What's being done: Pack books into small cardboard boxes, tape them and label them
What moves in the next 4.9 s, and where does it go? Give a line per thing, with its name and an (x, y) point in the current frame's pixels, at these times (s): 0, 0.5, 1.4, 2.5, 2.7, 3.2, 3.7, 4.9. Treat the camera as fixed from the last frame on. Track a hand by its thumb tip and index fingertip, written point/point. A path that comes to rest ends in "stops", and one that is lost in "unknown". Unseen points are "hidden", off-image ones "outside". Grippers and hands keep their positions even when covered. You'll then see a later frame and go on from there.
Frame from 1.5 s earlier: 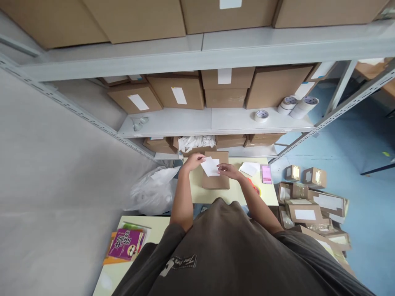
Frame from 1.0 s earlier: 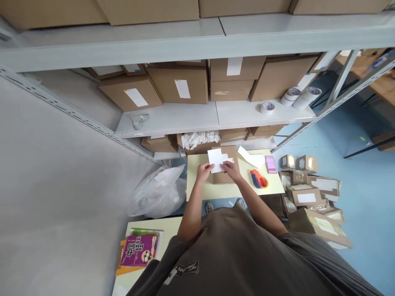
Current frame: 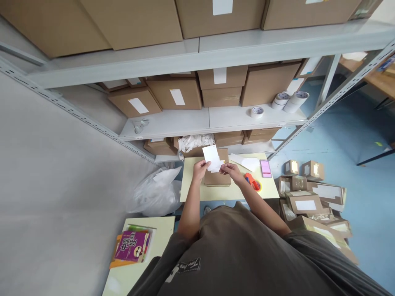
white adhesive label: (212, 158) (217, 157) (224, 156) (232, 166) (224, 162) (208, 161) (216, 164) (238, 165)
left hand: (211, 162)/(210, 165) (216, 161)/(214, 164) (224, 160)/(221, 164) (235, 162)/(235, 165) (228, 162)/(229, 162) (211, 159)/(213, 160) (221, 163)/(222, 163) (239, 163)/(238, 166)
right hand: (221, 166)/(222, 170) (227, 164)/(227, 169) (234, 165)/(234, 168) (239, 164)/(239, 167) (229, 161)/(229, 164) (211, 158)/(212, 162) (221, 162)/(221, 166) (242, 166)/(243, 168)

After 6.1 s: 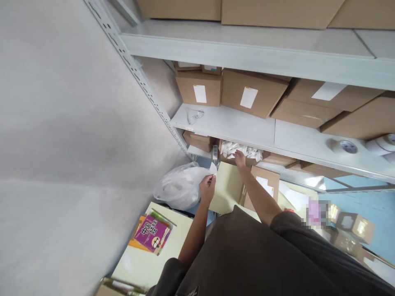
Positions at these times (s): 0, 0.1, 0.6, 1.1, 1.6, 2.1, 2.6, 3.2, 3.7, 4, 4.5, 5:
small cardboard box: (263, 188) (263, 188) (263, 188) (263, 188) (263, 188) (263, 188) (259, 188) (250, 184) (243, 181) (287, 202) outside outside
white adhesive label: (213, 169) (215, 169) (264, 192) (270, 203) (267, 201) (268, 201) (265, 202) hidden hidden hidden hidden hidden
left hand: (214, 176)/(216, 177) (217, 176)/(219, 177) (261, 205)/(258, 198) unknown
right hand: (235, 154)/(234, 155) (236, 158)/(235, 159) (268, 200)/(267, 203) (274, 211)/(275, 207) (270, 209)/(273, 205) (269, 210)/(270, 198) (269, 201)/(272, 195) (250, 198)/(255, 191) (251, 208)/(253, 198) (294, 243)/(301, 232) outside outside

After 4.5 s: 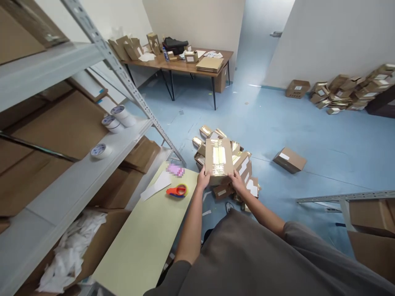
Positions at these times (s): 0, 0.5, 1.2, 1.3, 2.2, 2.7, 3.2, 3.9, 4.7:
small cardboard box: (218, 159) (224, 146) (239, 148) stops
orange and blue tape dispenser: (177, 192) (177, 192) (177, 192) (177, 192) (176, 194) (180, 191) (157, 196) (116, 236) (121, 219)
left hand: (211, 170)/(207, 162) (213, 150)/(207, 145) (165, 185)/(159, 177) (153, 196)/(148, 189) (160, 219)/(155, 213) (168, 215)/(164, 209) (132, 214)/(133, 207) (77, 272)/(101, 255) (93, 245)/(103, 234)
right hand: (228, 173)/(229, 165) (238, 157)/(241, 147) (191, 174)/(190, 162) (181, 181)/(179, 168) (178, 195)/(178, 194) (181, 197)/(181, 191) (160, 204)/(161, 195) (126, 240)/(131, 227) (128, 223)/(131, 213)

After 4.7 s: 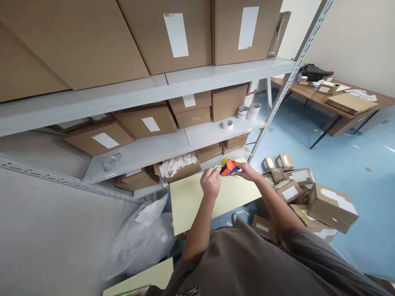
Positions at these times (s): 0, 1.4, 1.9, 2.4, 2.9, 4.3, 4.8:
orange and blue tape dispenser: (230, 168) (210, 132) stops
left hand: (218, 168)/(221, 167) (211, 160)/(201, 150) (206, 172)/(204, 166) (205, 199)/(202, 193) (193, 234)/(187, 226) outside outside
right hand: (229, 173)/(230, 170) (215, 135)/(212, 131) (214, 139)/(211, 133) (223, 171)/(219, 167) (197, 205)/(190, 201) outside outside

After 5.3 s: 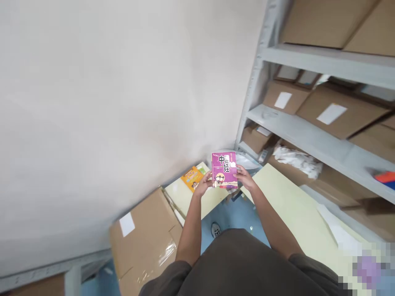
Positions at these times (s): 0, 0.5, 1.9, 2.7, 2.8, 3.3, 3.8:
stack of purple books: (224, 169) (314, 192) (338, 186) (360, 187) (361, 187) (357, 190) (300, 188)
left hand: (215, 181)/(214, 169) (299, 200)/(298, 184) (322, 180)/(323, 169) (352, 190)/(350, 178) (351, 189)/(350, 179) (347, 190)/(347, 180) (292, 188)/(294, 180)
right hand: (233, 174)/(232, 165) (332, 213)/(329, 196) (348, 205)/(355, 195) (372, 208)/(389, 202) (378, 213)/(382, 202) (372, 215)/(377, 206) (311, 203)/(312, 199)

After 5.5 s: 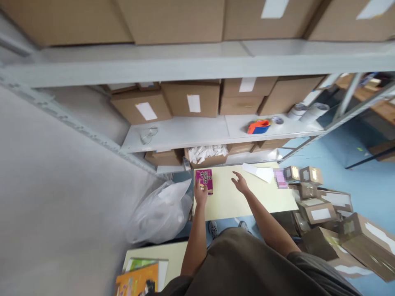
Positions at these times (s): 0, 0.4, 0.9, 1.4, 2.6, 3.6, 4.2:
orange and blue tape dispenser: (259, 127) (259, 127) (257, 126) (265, 133) (269, 190) (273, 193) (273, 193)
left hand: (207, 183)/(203, 175) (239, 163)/(235, 152) (248, 156)/(243, 145) (239, 162)/(234, 151) (250, 190)/(247, 181) (227, 229)/(217, 219) (194, 286)/(179, 280)
right hand: (232, 179)/(231, 172) (265, 163)/(264, 155) (261, 130)/(257, 121) (267, 141)/(263, 137) (271, 195)/(267, 189) (252, 198)/(246, 187) (219, 233)/(209, 221)

